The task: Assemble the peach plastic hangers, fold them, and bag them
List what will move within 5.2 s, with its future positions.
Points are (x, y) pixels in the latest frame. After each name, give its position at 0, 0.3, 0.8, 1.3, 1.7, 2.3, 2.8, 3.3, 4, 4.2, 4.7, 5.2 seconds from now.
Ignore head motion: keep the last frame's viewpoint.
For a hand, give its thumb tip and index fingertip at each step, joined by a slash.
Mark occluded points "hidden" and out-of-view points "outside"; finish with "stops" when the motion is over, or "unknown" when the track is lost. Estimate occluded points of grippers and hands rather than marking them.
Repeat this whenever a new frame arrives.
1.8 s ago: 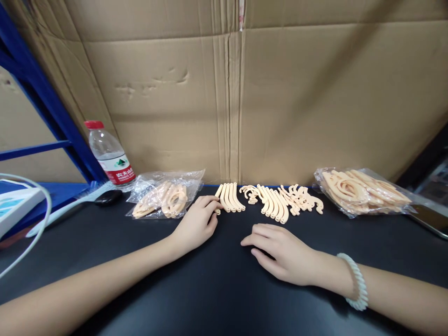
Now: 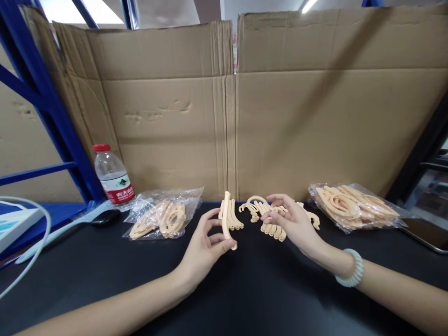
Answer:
peach plastic hanger arm: (225, 221) (222, 227) (215, 249) (216, 266) (218, 265) (223, 262) (223, 254) (221, 246) (219, 241) (216, 241) (214, 239) (212, 240)
peach plastic hanger hook: (259, 199) (252, 221) (262, 237) (262, 231) (261, 235) (260, 236) (262, 237) (263, 232) (244, 233) stops
peach plastic hanger arm: (261, 214) (261, 214) (261, 214) (261, 214) (261, 214) (261, 214) (261, 214) (261, 214) (261, 214) (259, 212) (255, 208) (249, 213)
left hand: (233, 238)/(221, 213) (242, 248)/(234, 240) (246, 257)/(234, 253) (247, 262)/(239, 265) (250, 266)/(239, 269) (256, 272)/(242, 273) (255, 271)/(241, 268) (250, 260)/(234, 254) (251, 254)/(243, 259) (249, 251)/(241, 254) stops
right hand: (267, 210)/(264, 200) (259, 227)/(253, 231) (252, 246)/(253, 244) (251, 254)/(250, 255) (250, 258)/(254, 261) (251, 262)/(256, 263) (251, 262)/(257, 265) (251, 252)/(256, 263) (264, 229)/(260, 228) (265, 224)/(260, 229) (274, 204)/(267, 207) (258, 233)/(256, 233)

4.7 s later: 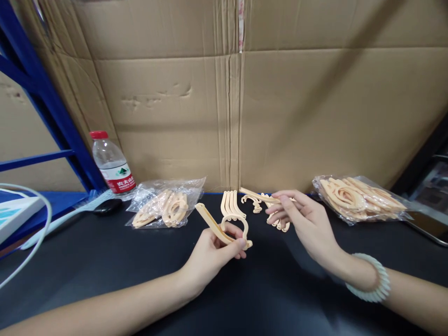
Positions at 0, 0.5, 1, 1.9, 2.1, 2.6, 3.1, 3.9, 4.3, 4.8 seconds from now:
peach plastic hanger arm: (217, 230) (215, 230) (219, 231) (219, 232) (220, 232) (217, 234) (216, 230) (231, 257) (234, 247) (234, 245)
peach plastic hanger hook: (244, 221) (246, 220) (248, 222) (244, 230) (244, 234) (243, 232) (243, 216) (264, 229) (263, 221) (262, 219)
peach plastic hanger arm: (265, 198) (258, 204) (271, 219) (276, 221) (273, 223) (273, 225) (277, 231) (295, 257) (293, 246) (290, 241)
left hand: (251, 239)/(243, 241) (251, 242)/(243, 243) (252, 247)/(245, 245) (254, 250)/(249, 248) (256, 254)/(252, 254) (255, 252)/(249, 251) (249, 238)/(236, 238) (225, 255)/(223, 255) (221, 245)/(225, 247) (219, 243)/(226, 242)
right hand: (280, 195)/(272, 198) (262, 224)/(259, 224) (255, 242)/(253, 240) (259, 241)/(257, 240) (258, 243)/(254, 243) (256, 248)/(255, 247) (262, 238)/(266, 231) (301, 260)/(303, 256) (302, 242)/(300, 243) (303, 237)/(299, 239)

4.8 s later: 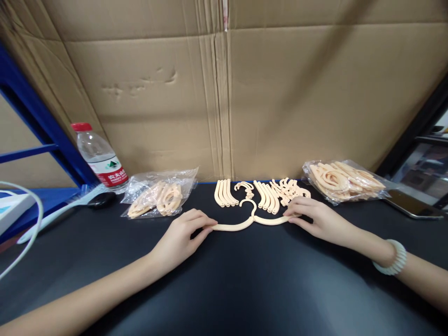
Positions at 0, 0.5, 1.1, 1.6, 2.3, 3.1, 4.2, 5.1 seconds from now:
peach plastic hanger arm: (216, 194) (216, 194) (216, 194) (215, 194) (214, 185) (233, 216) (221, 249) (217, 253)
peach plastic hanger hook: (249, 190) (249, 190) (249, 190) (248, 188) (258, 173) (266, 214) (266, 221) (264, 225)
left hand: (211, 227)/(218, 226) (211, 226)/(216, 227) (208, 217)/(216, 216) (223, 205)/(222, 195) (218, 202)/(220, 205) (241, 248)/(223, 235) (253, 249)/(246, 250) (253, 249)/(246, 251)
right hand: (289, 217)/(286, 220) (290, 218)/(285, 220) (290, 210)/(282, 205) (246, 194)/(240, 189) (267, 169)/(263, 171) (268, 228)/(266, 220) (256, 239)/(255, 240) (259, 238)/(260, 239)

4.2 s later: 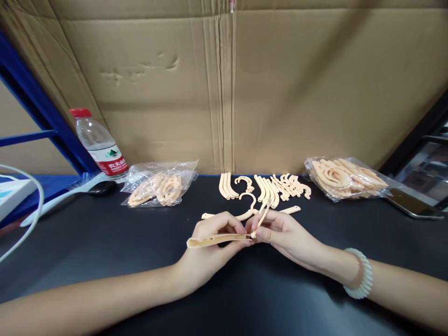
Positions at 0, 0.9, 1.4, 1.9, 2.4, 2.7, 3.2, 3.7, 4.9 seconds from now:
peach plastic hanger arm: (218, 239) (215, 243) (219, 241) (223, 242) (230, 243) (228, 240) (227, 227) (223, 217) (214, 211)
peach plastic hanger hook: (265, 213) (263, 217) (265, 212) (263, 209) (263, 217) (264, 218) (266, 218) (260, 208) (246, 197)
peach plastic hanger arm: (262, 189) (262, 189) (262, 189) (262, 189) (262, 189) (262, 189) (262, 189) (262, 189) (271, 181)
left hand: (251, 240)/(244, 241) (250, 240)/(243, 242) (252, 241)/(245, 244) (256, 248)/(249, 248) (257, 256)/(249, 254) (256, 254)/(247, 250) (256, 247)/(246, 244) (254, 238)/(252, 230) (249, 226)/(243, 227)
right hand: (254, 230)/(253, 232) (257, 229)/(258, 230) (256, 232)/(253, 235) (252, 236)/(254, 238) (251, 243)/(257, 245) (251, 242)/(256, 245) (251, 239)/(255, 242) (258, 220)/(256, 223) (267, 176)/(263, 178)

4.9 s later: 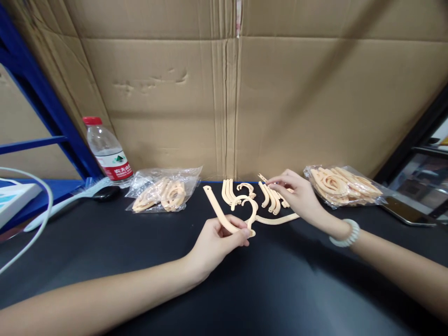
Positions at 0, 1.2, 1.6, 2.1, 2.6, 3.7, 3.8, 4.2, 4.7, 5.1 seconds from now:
peach plastic hanger arm: (221, 216) (226, 217) (229, 219) (232, 223) (234, 223) (229, 224) (228, 221) (231, 230) (234, 225) (235, 221)
peach plastic hanger hook: (251, 203) (252, 211) (254, 218) (253, 227) (256, 231) (255, 205) (263, 203) (262, 202) (260, 204) (259, 199)
peach plastic hanger arm: (274, 188) (295, 204) (281, 213) (281, 215) (278, 219) (281, 231) (281, 231) (281, 233) (280, 226) (279, 219)
left hand: (255, 230)/(249, 231) (258, 233)/(251, 233) (260, 240)/(253, 238) (263, 250)/(259, 248) (262, 249)/(261, 246) (229, 227)/(224, 223) (225, 223)/(221, 222) (225, 230)/(229, 231) (226, 224)/(231, 228) (223, 220)/(235, 221)
right hand: (271, 183)/(266, 185) (278, 215)/(274, 216) (267, 237)/(263, 236) (267, 239)/(265, 239) (263, 242)/(261, 244) (289, 233)/(295, 228) (289, 233)/(296, 229) (292, 234)/(297, 232) (292, 222)/(295, 222) (290, 214)/(293, 217)

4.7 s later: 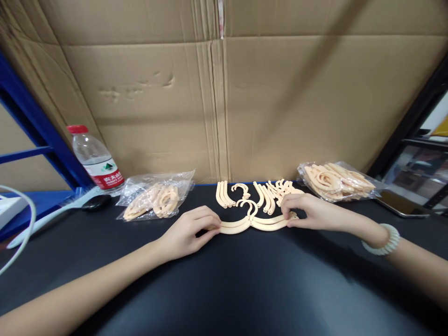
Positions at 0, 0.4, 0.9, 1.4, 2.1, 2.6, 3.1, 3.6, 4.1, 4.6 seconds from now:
peach plastic hanger arm: (218, 195) (218, 195) (218, 195) (218, 195) (218, 195) (220, 196) (220, 196) (231, 220) (230, 229) (224, 235)
peach plastic hanger hook: (242, 186) (242, 186) (242, 186) (242, 186) (242, 186) (244, 183) (253, 175) (275, 193) (278, 207) (273, 209)
left hand: (219, 229)/(224, 233) (216, 225)/(227, 226) (213, 223)/(222, 223) (208, 214)/(214, 215) (219, 201)/(224, 195) (220, 203)/(225, 203) (220, 200)/(225, 204) (236, 222)/(235, 228) (242, 236)/(230, 223) (243, 241)/(231, 237)
right hand: (287, 222)/(290, 223) (284, 214)/(287, 217) (285, 215)/(286, 216) (288, 199)/(287, 202) (258, 190)/(253, 191) (244, 192)/(242, 193) (248, 178)/(246, 179) (267, 209)/(262, 204) (266, 226)/(263, 219) (260, 237)/(261, 240)

